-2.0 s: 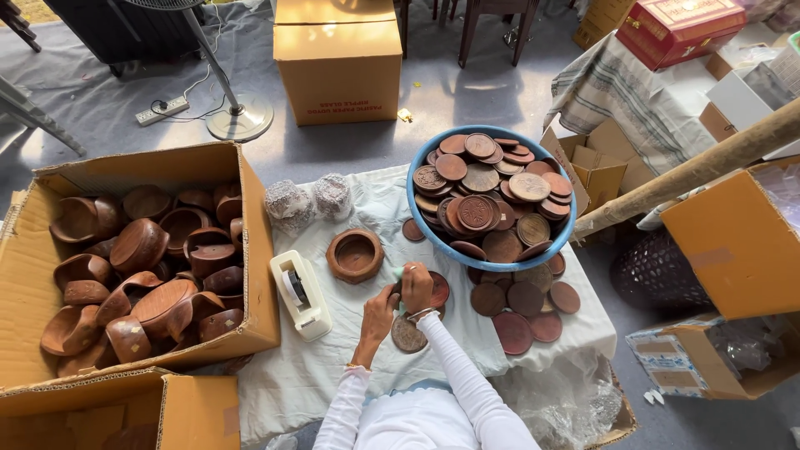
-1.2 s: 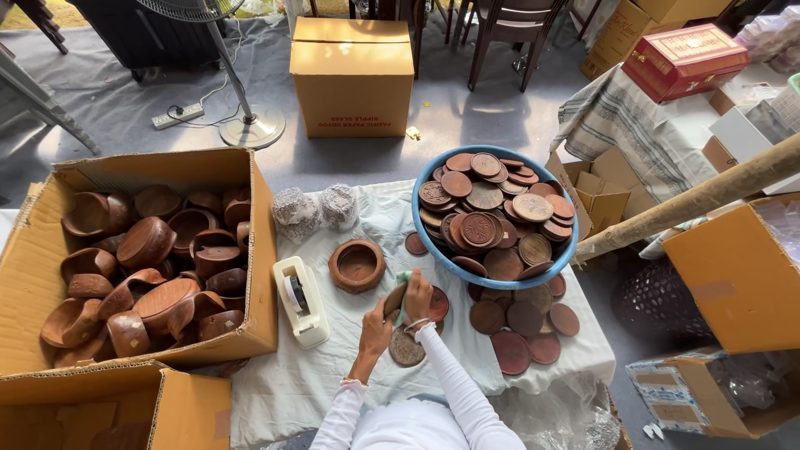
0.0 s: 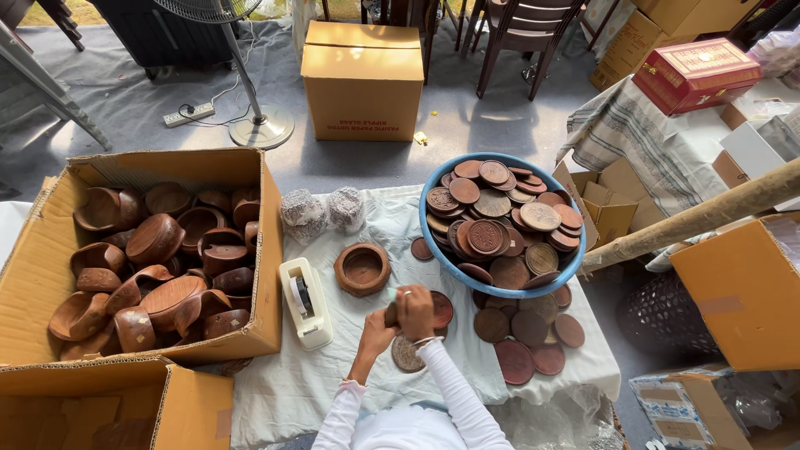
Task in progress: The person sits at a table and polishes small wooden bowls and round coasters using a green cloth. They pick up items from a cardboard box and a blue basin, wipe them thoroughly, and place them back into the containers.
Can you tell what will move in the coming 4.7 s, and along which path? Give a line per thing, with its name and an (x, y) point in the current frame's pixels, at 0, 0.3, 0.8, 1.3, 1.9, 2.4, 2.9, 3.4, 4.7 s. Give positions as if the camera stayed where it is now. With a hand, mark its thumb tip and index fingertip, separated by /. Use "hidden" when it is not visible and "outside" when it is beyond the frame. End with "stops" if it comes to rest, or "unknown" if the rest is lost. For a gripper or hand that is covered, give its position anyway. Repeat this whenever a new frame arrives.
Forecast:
green polishing cloth: (398, 295) (384, 295) (377, 299) (385, 285) (393, 268) (368, 282) (359, 286) (370, 270) (391, 282)
round brown carved wooden coaster: (391, 315) (388, 314) (384, 320) (389, 308) (380, 290) (372, 293) hidden hidden (377, 292)
left hand: (401, 324)/(396, 317) (394, 319)/(393, 308) (388, 326)/(389, 317) (395, 317)/(393, 305) (378, 288)/(390, 291) (356, 286)/(381, 291) (359, 295)/(377, 290) (358, 295)/(383, 290) (368, 287)/(364, 275)
right hand: (399, 291)/(399, 293) (394, 288)/(392, 291) (384, 297)/(383, 297) (402, 281)/(404, 290) (399, 274)/(398, 260) (371, 294)/(375, 271) (361, 294)/(360, 271) (372, 279)/(374, 256) (405, 273)/(395, 273)

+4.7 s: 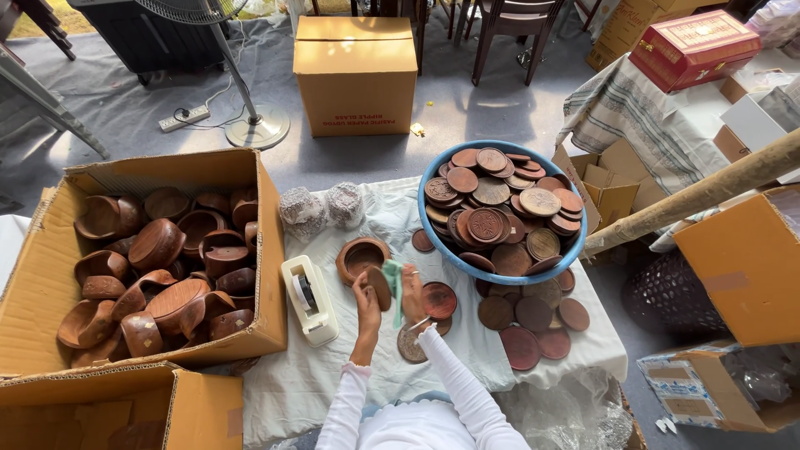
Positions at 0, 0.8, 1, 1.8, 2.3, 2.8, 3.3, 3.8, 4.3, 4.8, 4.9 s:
green polishing cloth: (392, 276) (383, 261) (354, 282) (370, 272) (356, 284) (353, 284) (350, 285) (357, 288) (362, 290) (356, 287) (360, 280)
left hand: (370, 282)/(366, 271) (351, 279)/(375, 266) (346, 272)/(378, 263) (350, 277)/(379, 269) (347, 281)/(373, 271) (346, 286)/(370, 276) (347, 287)/(366, 276) (353, 293)/(370, 281) (345, 286)/(373, 282) stops
right hand: (406, 267)/(396, 267) (390, 269)/(386, 253) (364, 306)/(353, 284) (367, 298)/(367, 271) (356, 312)/(348, 284) (356, 311)/(349, 285) (354, 310)/(346, 286) (360, 308)/(350, 289) (361, 315)/(359, 289) (352, 310)/(350, 287) (355, 300)/(353, 279)

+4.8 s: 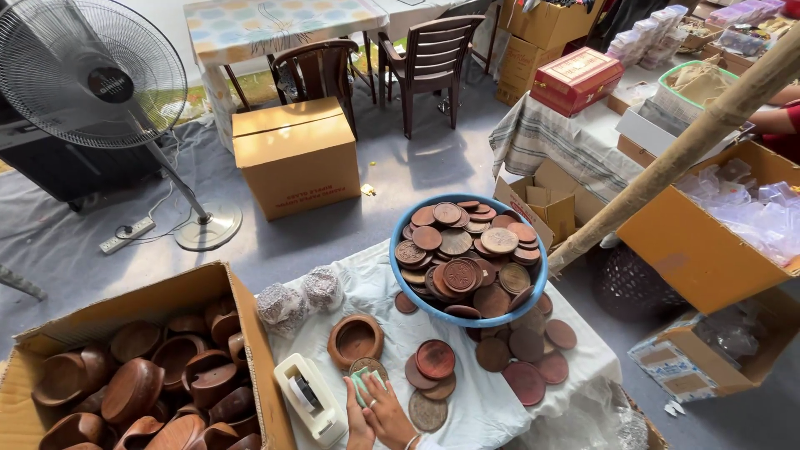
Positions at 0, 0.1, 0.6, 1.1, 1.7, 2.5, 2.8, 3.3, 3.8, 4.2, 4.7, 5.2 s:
green polishing cloth: (361, 382) (364, 374) (373, 353) (361, 383) (349, 392) (348, 401) (352, 381) (362, 368) (359, 369) (358, 362) (336, 385) (341, 390)
round brown carved wooden coaster: (369, 373) (381, 372) (380, 387) (375, 382) (367, 385) (357, 389) (351, 395) (352, 382) (347, 382) (353, 381) (344, 383) (355, 383)
left hand: (344, 378)/(366, 369) (347, 379)/(367, 369) (365, 374)/(377, 363) (348, 382)/(363, 373) (355, 398)/(363, 385) (337, 394)/(352, 381) (342, 405)/(354, 385) (329, 399)/(352, 372) (326, 402)/(347, 372) (334, 398)/(356, 372) (325, 401)/(342, 376) (329, 401)/(342, 383)
right hand: (364, 409)/(356, 384) (365, 398)/(356, 376) (380, 374)/(369, 351) (370, 401)/(356, 378) (355, 410)/(346, 386) (354, 429)/(346, 401) (358, 391)/(353, 369) (366, 380)/(362, 359) (359, 389)/(358, 363) (364, 375)/(360, 352) (341, 417)/(328, 392) (346, 417)/(332, 395)

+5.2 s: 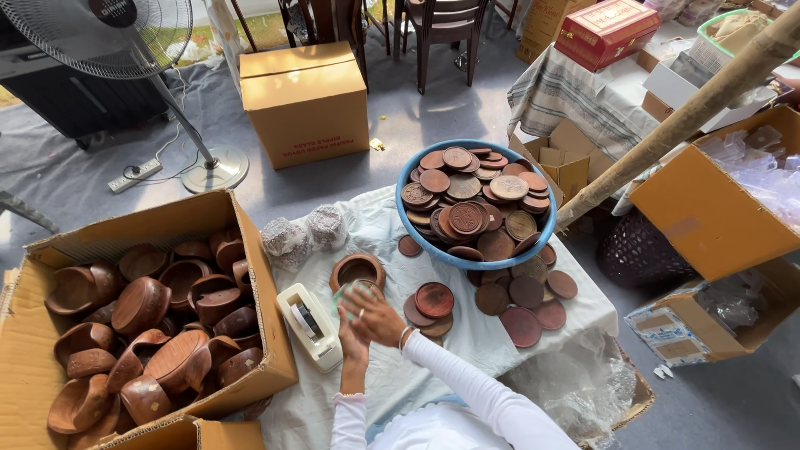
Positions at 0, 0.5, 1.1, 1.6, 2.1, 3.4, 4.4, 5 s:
green polishing cloth: (349, 297) (352, 290) (340, 307) (343, 321) (350, 302) (357, 290) (347, 297) (347, 287)
right hand: (353, 321)/(340, 301) (362, 303)/(350, 290) (349, 322)/(334, 307) (351, 335)/(338, 315) (358, 324)/(351, 297) (363, 306)/(355, 289) (350, 319)/(336, 299) (352, 310)/(336, 295)

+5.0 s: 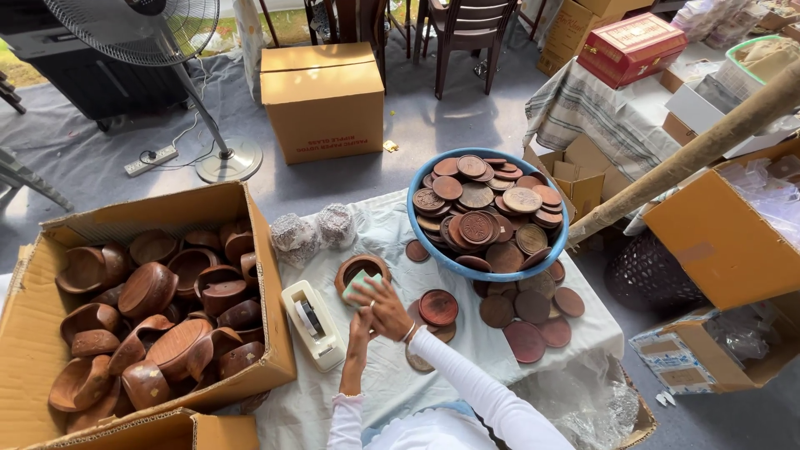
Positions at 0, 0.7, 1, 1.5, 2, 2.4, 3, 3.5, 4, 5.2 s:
green polishing cloth: (359, 286) (374, 292) (388, 307) (387, 313) (365, 296) (359, 281) (353, 283) (355, 286) (355, 285) (363, 297)
left hand: (360, 310)/(362, 300) (378, 317)/(374, 300) (371, 310)/(365, 305) (364, 303)/(353, 293) (329, 309)/(359, 288) (346, 302)/(376, 282) (346, 304)/(365, 290) (349, 305)/(371, 293) (349, 304)/(370, 291) (350, 307)/(366, 297)
right hand: (362, 309)/(347, 294) (381, 289)/(375, 283) (390, 296)/(389, 291) (388, 298)/(382, 287) (370, 302)/(366, 280) (363, 298)/(356, 276) (358, 303)/(352, 280) (364, 298)/(352, 278) (360, 300)/(352, 278) (374, 297)/(371, 292)

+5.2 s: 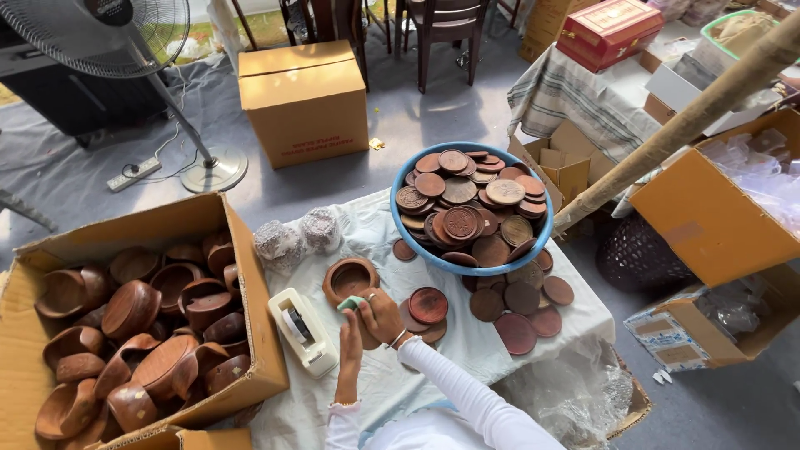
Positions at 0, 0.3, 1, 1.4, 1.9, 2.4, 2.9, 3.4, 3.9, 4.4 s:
green polishing cloth: (350, 302) (361, 300) (375, 313) (344, 322) (371, 306) (355, 309) (368, 297) (370, 289) (348, 320) (366, 343)
round brown carved wooden coaster: (366, 330) (370, 334) (362, 319) (356, 331) (369, 315) (365, 326) (369, 319) (364, 311) (362, 326) (347, 309)
left hand: (338, 313)/(354, 301) (369, 325)/(365, 315) (360, 320)/(355, 312) (364, 334)/(361, 331) (371, 315)/(365, 308) (370, 323)/(368, 324) (375, 323)/(370, 313) (374, 316)/(366, 303) (369, 329)/(367, 324) (349, 310)/(341, 307)
right hand: (361, 302)/(358, 297) (374, 293)/(373, 295) (382, 296)/(373, 305) (351, 324)/(342, 313) (388, 304)/(369, 308) (361, 316)/(355, 308) (380, 299)/(376, 290) (378, 294)/(371, 284) (357, 327)/(345, 318) (367, 322)/(365, 312)

